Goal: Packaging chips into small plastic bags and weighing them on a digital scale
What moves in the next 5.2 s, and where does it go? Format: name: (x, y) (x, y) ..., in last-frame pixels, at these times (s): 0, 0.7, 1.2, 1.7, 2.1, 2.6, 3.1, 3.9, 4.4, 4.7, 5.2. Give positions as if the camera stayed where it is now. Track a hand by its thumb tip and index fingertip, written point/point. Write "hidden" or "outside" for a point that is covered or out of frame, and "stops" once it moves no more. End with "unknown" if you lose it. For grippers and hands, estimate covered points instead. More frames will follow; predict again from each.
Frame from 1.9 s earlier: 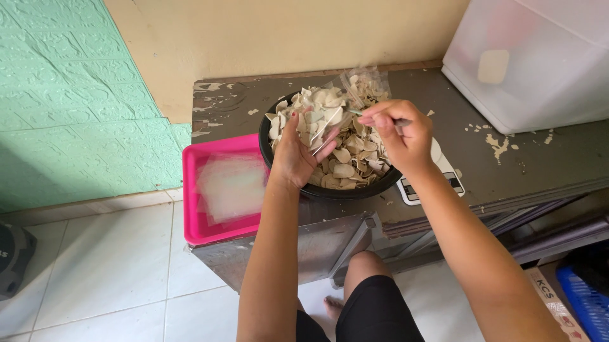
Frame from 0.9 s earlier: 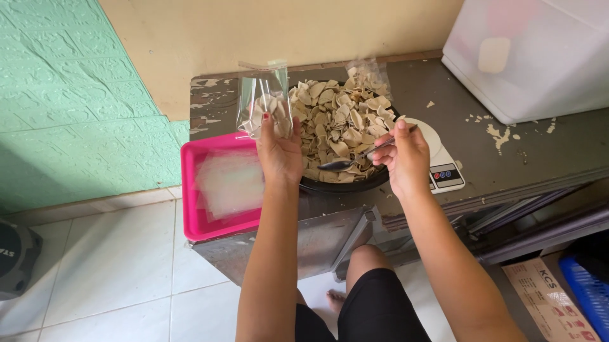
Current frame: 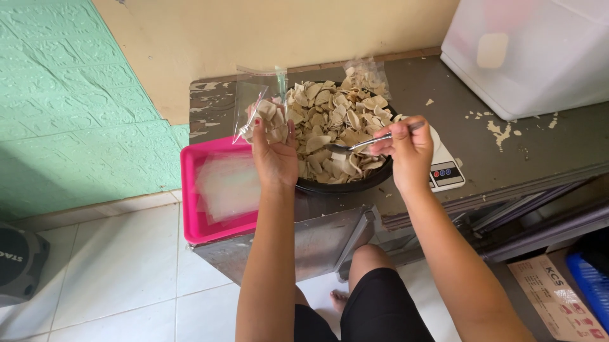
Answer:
metal spoon: (369, 143) (381, 154) (391, 152) (370, 156) (372, 156) (364, 167) (361, 172) (348, 168) (347, 180) (341, 180) (352, 174)
right hand: (402, 123)/(398, 127) (416, 123)/(412, 130) (413, 117)/(410, 125) (386, 129)/(383, 137) (409, 129)/(400, 138) (387, 144)/(385, 150) (373, 166)/(370, 169) (369, 152)/(360, 160) (378, 172)/(356, 177) (360, 180)/(351, 179) (381, 170)/(371, 174)

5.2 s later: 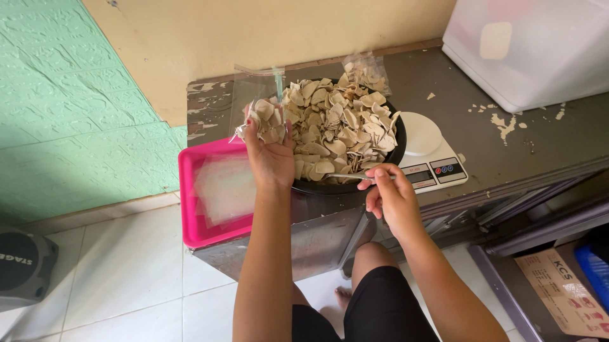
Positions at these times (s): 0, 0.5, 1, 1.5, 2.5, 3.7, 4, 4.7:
clear plastic bag of chips: (259, 108) (257, 110) (284, 108) (293, 107) (260, 108) stops
metal spoon: (350, 176) (362, 165) (371, 71) (327, 90) (367, 138) (374, 141) (356, 142) (353, 140)
left hand: (246, 120)/(254, 107) (245, 121)/(259, 109) (271, 115)/(283, 105) (276, 114)/(289, 107) (254, 118)/(260, 113) (248, 120)/(258, 111) stops
right hand: (381, 171)/(370, 175) (401, 160)/(390, 164) (422, 59)/(410, 69) (355, 77)/(347, 84) (426, 102)/(402, 117) (417, 114)/(392, 124) (369, 107)/(357, 129) (384, 102)/(367, 118)

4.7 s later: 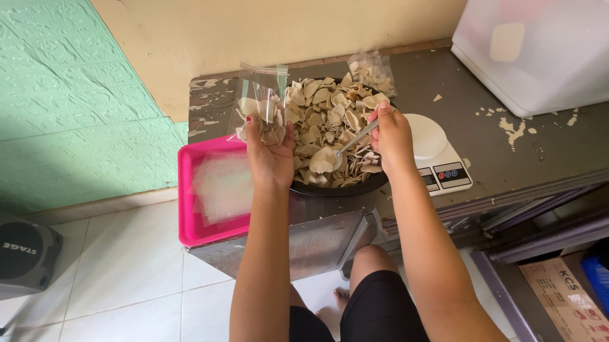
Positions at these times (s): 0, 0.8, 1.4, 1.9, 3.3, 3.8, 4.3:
clear plastic bag of chips: (261, 107) (282, 103) (282, 104) (282, 105) (268, 106) stops
metal spoon: (354, 141) (372, 69) (321, 73) (330, 59) (354, 150) (346, 146) (341, 143)
left hand: (249, 115)/(260, 107) (272, 113)/(280, 104) (270, 112)/(279, 104) (265, 115)/(275, 103) (260, 117)/(267, 114) (258, 117)/(265, 119) (256, 118)/(263, 119)
right hand: (387, 102)/(369, 119) (432, 26)/(411, 45) (360, 34)/(342, 52) (378, 34)/(360, 44) (369, 120)/(368, 134) (362, 118)/(358, 132) (366, 113)/(358, 126)

